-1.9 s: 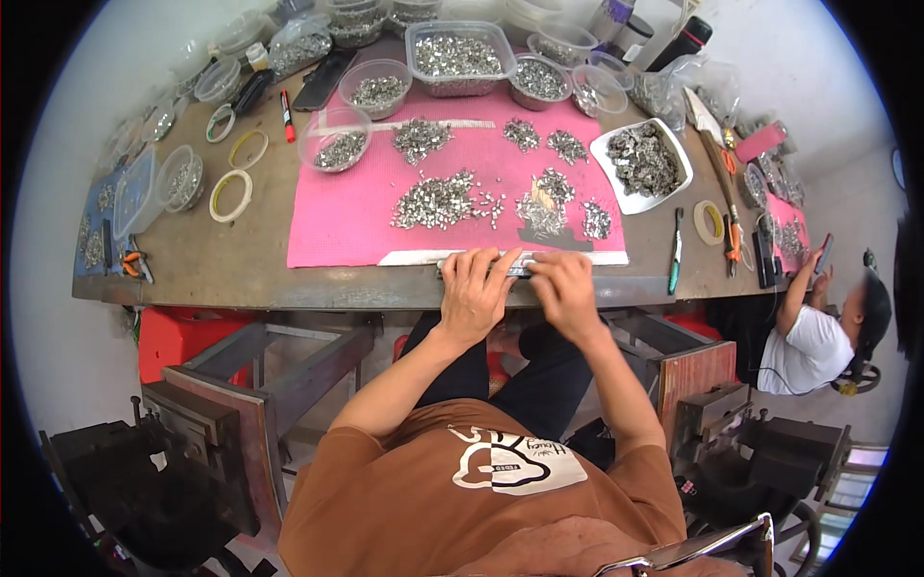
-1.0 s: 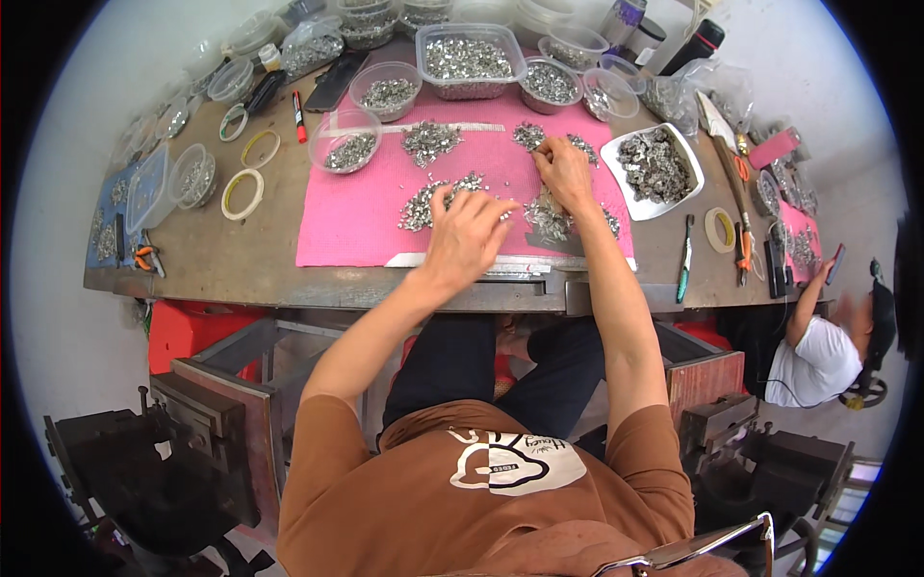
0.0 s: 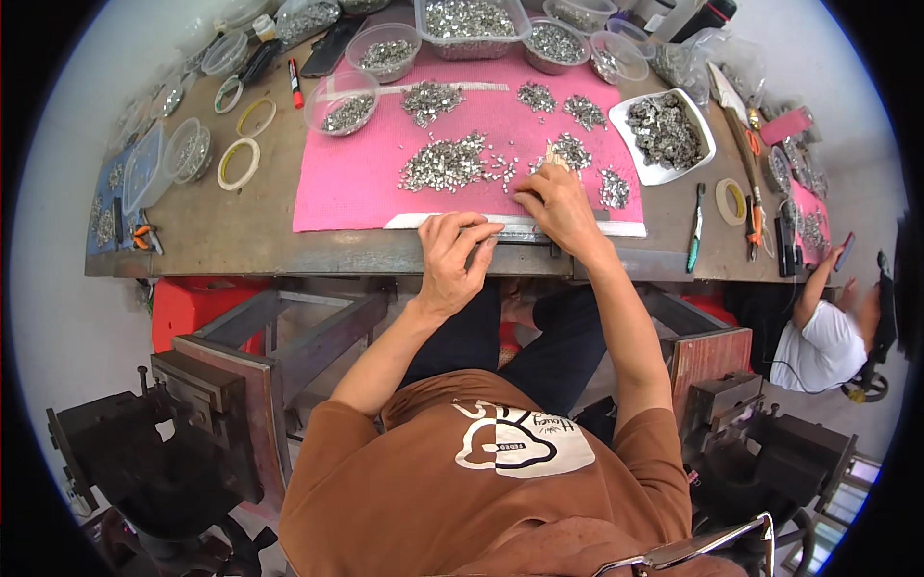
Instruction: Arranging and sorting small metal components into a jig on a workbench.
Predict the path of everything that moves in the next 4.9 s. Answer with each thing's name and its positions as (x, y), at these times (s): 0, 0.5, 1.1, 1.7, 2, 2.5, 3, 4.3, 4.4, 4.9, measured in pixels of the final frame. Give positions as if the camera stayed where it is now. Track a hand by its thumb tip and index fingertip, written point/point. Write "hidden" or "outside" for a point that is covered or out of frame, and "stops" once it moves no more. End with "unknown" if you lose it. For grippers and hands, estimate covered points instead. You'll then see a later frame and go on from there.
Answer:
left hand: (490, 238)/(496, 226) (501, 244)/(502, 218) (499, 245)/(504, 218) (501, 246)/(502, 218) (501, 246)/(504, 218) (501, 243)/(503, 211) (500, 244)/(503, 211) (504, 243)/(504, 214) (497, 240)/(498, 211) (464, 175)/(471, 170)
right hand: (522, 195)/(523, 189) (547, 217)/(549, 211) (540, 241)/(539, 232) (550, 201)/(553, 196) (551, 201)/(557, 196) (545, 230)/(552, 226) (550, 231)/(556, 225) (524, 208)/(522, 202) (498, 190)/(497, 184) (479, 182)/(486, 176)

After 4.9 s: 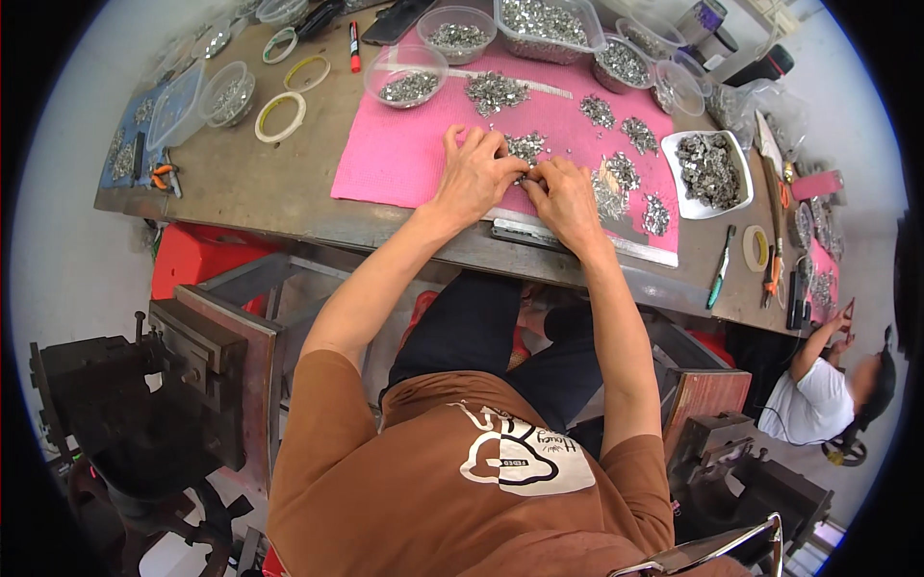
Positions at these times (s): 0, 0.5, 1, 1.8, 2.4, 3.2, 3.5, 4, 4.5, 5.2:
left hand: (514, 174)/(522, 170) (519, 167)/(522, 160) (499, 203)/(500, 199) (518, 220)/(520, 215) (536, 235)/(535, 230) (528, 231)/(530, 225) (542, 234)/(544, 228) (504, 217)/(517, 204) (482, 104)/(483, 85) (490, 85)/(488, 81)
right hand: (527, 184)/(534, 179) (543, 197)/(547, 193) (567, 234)/(572, 230) (592, 237)/(594, 227) (614, 229)/(612, 224) (608, 231)/(607, 226) (617, 235)/(615, 229) unknown

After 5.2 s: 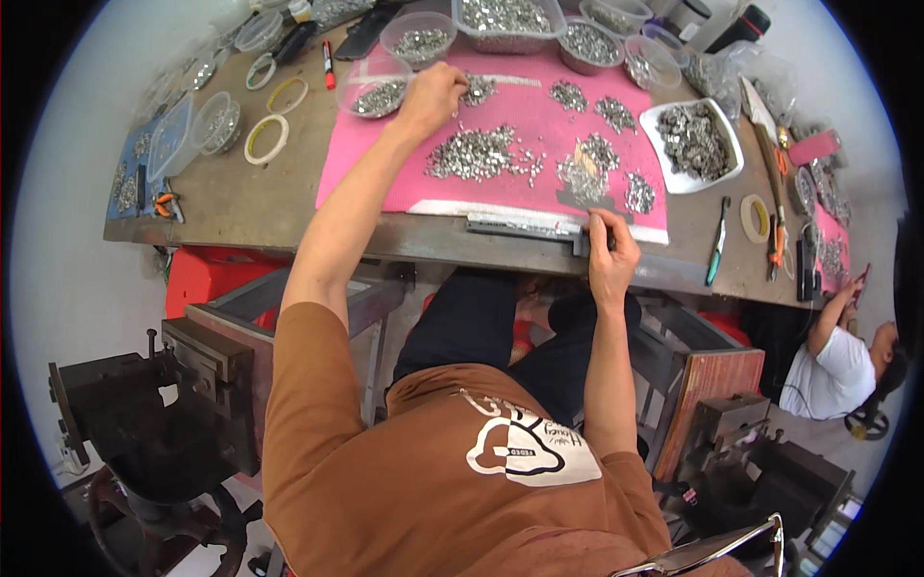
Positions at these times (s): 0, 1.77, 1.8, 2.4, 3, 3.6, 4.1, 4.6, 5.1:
left hand: (463, 85)/(462, 82) (492, 195)/(492, 192) (491, 195)/(491, 192) (490, 193)/(488, 187) (526, 223)/(526, 217) (527, 233)/(528, 226) (509, 189)/(507, 180) stops
right hand: (595, 217)/(593, 212) (548, 228)/(552, 224) (547, 228)/(551, 224) (545, 211)/(542, 200) (534, 190)/(537, 184) (541, 194)/(543, 187) (548, 203)/(551, 196) (551, 229)/(555, 224) (549, 231)/(550, 225)

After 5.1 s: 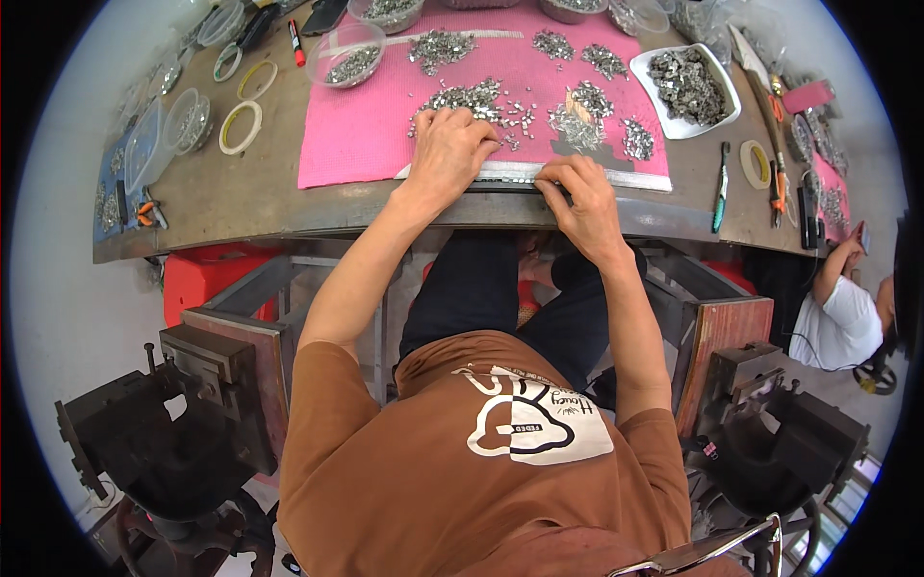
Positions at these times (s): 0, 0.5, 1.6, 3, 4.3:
long hinged steel jig: (517, 185) (517, 185) (517, 185) (517, 185) (540, 183)
left hand: (493, 143)/(489, 138) (527, 166)/(523, 160) (542, 186)/(540, 178) (532, 188)/(536, 177) (535, 184)/(538, 171)
right hand: (545, 183)/(546, 176) (579, 162)/(579, 157) (524, 145)/(521, 137) (563, 182)/(568, 176) (557, 186)/(557, 178)

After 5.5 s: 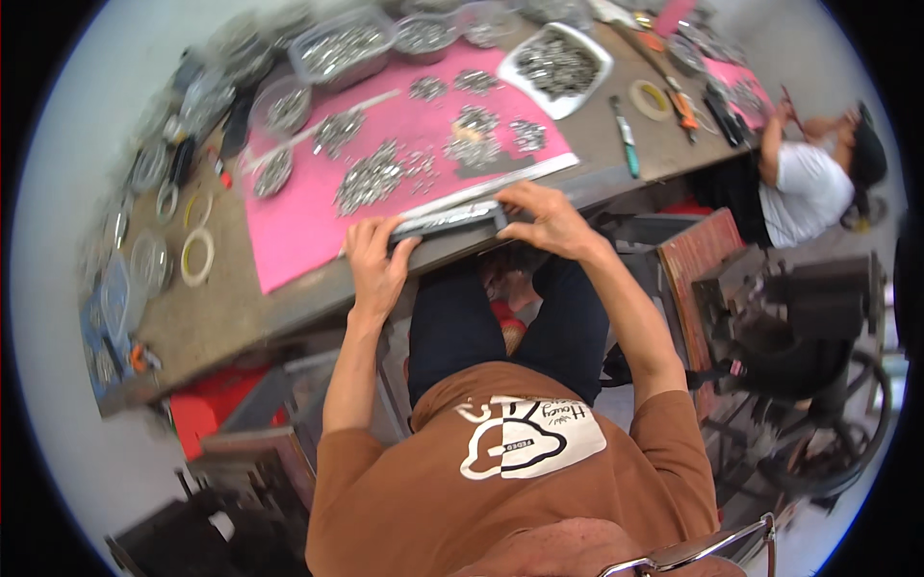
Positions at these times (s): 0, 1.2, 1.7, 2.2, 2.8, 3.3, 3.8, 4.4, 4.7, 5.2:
long hinged steel jig: (445, 221) (726, 288) (733, 293) hidden hidden (734, 276) (738, 292) (542, 225) (471, 218) (476, 206)
dark iron press handwheel: (824, 426) (824, 426) (830, 420) (829, 422) (832, 420) (835, 410) (834, 402) stops
left hand: (415, 240)/(401, 220) (736, 269)/(738, 256) (711, 327)/(735, 278) unknown
right hand: (503, 234)/(496, 197) (782, 426)/(793, 431) (809, 470)/(807, 481) (864, 452)/(854, 460) (857, 457)/(851, 465) unknown

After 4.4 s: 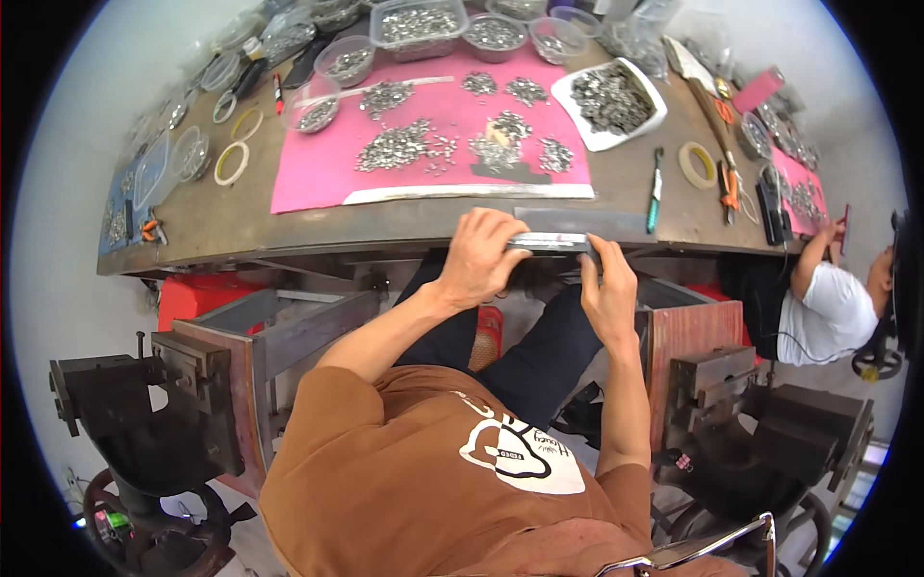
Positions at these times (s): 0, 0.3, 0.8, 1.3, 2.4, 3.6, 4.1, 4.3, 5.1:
long hinged steel jig: (540, 242) (476, 208) (484, 197) (455, 199) (467, 199) (463, 197) (467, 199) (468, 198) (456, 200)
left hand: (523, 252)/(524, 230) (458, 221)/(458, 199) (467, 209)/(471, 190) (364, 227)/(361, 204) (459, 210)/(452, 177) (456, 203)/(455, 176) (454, 202)/(456, 178) (455, 203)/(456, 178) (424, 191)/(424, 174)
right hand: (583, 260)/(589, 236) (520, 225)/(523, 199) (504, 220)/(524, 186) (499, 216)/(520, 186) (597, 124)/(597, 112) (506, 202)/(506, 195) (504, 210)/(502, 200) (508, 207)/(503, 195) (561, 181)/(567, 181)

